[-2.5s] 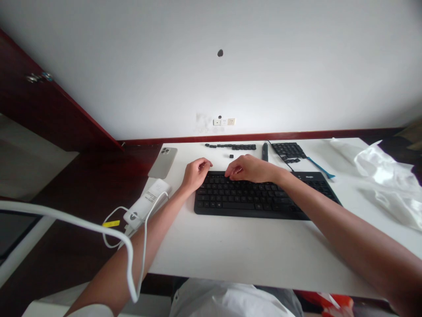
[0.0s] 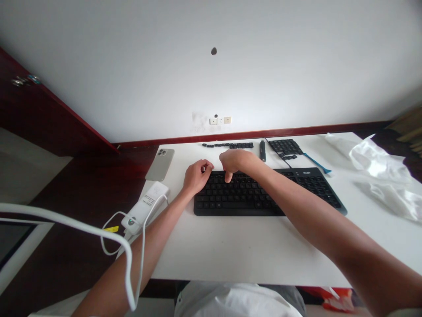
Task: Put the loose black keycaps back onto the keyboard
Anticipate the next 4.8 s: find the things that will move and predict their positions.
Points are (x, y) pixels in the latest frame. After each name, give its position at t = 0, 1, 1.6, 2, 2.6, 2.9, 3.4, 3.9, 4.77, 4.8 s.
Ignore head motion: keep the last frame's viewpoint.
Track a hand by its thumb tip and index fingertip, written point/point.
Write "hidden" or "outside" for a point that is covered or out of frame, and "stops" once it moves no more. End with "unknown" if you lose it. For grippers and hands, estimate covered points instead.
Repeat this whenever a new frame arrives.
black keycap: (229, 155) (229, 155) (229, 155) (232, 159) (236, 162) stops
right hand: (227, 185)/(224, 170) (238, 167)/(232, 160) (232, 160)/(229, 152) (234, 161)/(229, 160) (238, 165)/(233, 163) stops

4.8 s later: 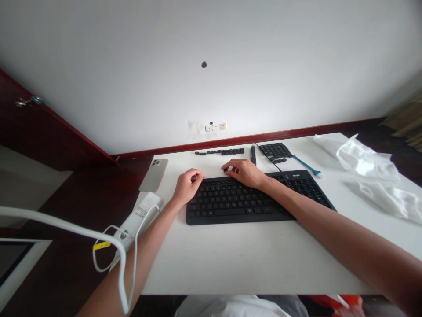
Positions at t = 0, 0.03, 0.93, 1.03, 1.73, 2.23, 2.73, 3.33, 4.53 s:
black keycap: (226, 169) (225, 169) (222, 184) (223, 186) hidden hidden hidden hidden hidden
right hand: (227, 171)/(222, 170) (227, 171)/(222, 170) (225, 186)/(219, 184) (225, 187)/(221, 187) (232, 187)/(230, 193) (228, 191)/(229, 197) (234, 157)/(225, 152) (230, 155)/(222, 153) (230, 159)/(223, 157)

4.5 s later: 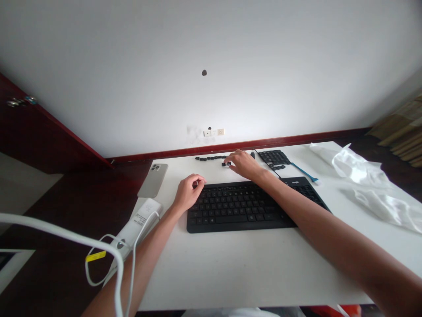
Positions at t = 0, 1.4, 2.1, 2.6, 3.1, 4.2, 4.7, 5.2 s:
black keycap: (224, 165) (227, 173) (230, 192) (231, 193) hidden hidden hidden hidden
right hand: (231, 165)/(224, 163) (231, 172)/(228, 175) (235, 191)/(229, 194) (236, 189)/(231, 197) (231, 191)/(228, 189) (231, 186)/(228, 184) (232, 183)/(229, 183) (232, 182)/(230, 184)

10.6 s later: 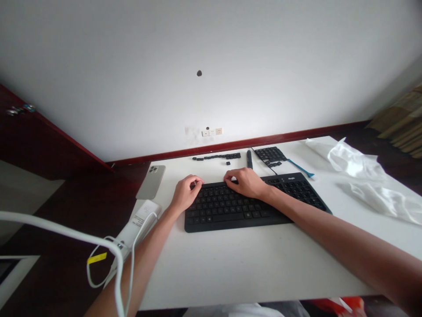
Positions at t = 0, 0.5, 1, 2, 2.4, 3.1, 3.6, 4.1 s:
black keycap: (228, 163) (228, 163) (228, 163) (228, 163) (228, 163) (228, 163) (233, 171) (232, 175)
right hand: (229, 181)/(226, 183) (229, 181)/(226, 183) (229, 181)/(226, 182) (229, 181)/(226, 182) (229, 181)/(226, 182) (234, 165)/(226, 165) (235, 171)/(232, 173) (235, 175)/(229, 177)

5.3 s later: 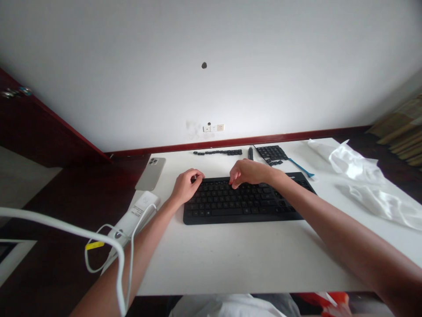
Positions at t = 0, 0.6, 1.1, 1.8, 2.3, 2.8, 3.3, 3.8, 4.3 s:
black keycap: hidden hidden hidden hidden hidden (230, 157) (230, 163) (239, 177) (238, 184)
right hand: (234, 188)/(232, 186) (234, 189)/(234, 181) (234, 189)/(232, 179) (233, 182)/(231, 178) (239, 155)/(230, 150) (236, 158)/(229, 157) (232, 163)/(226, 162) (242, 179)/(238, 177) (242, 186)/(237, 184)

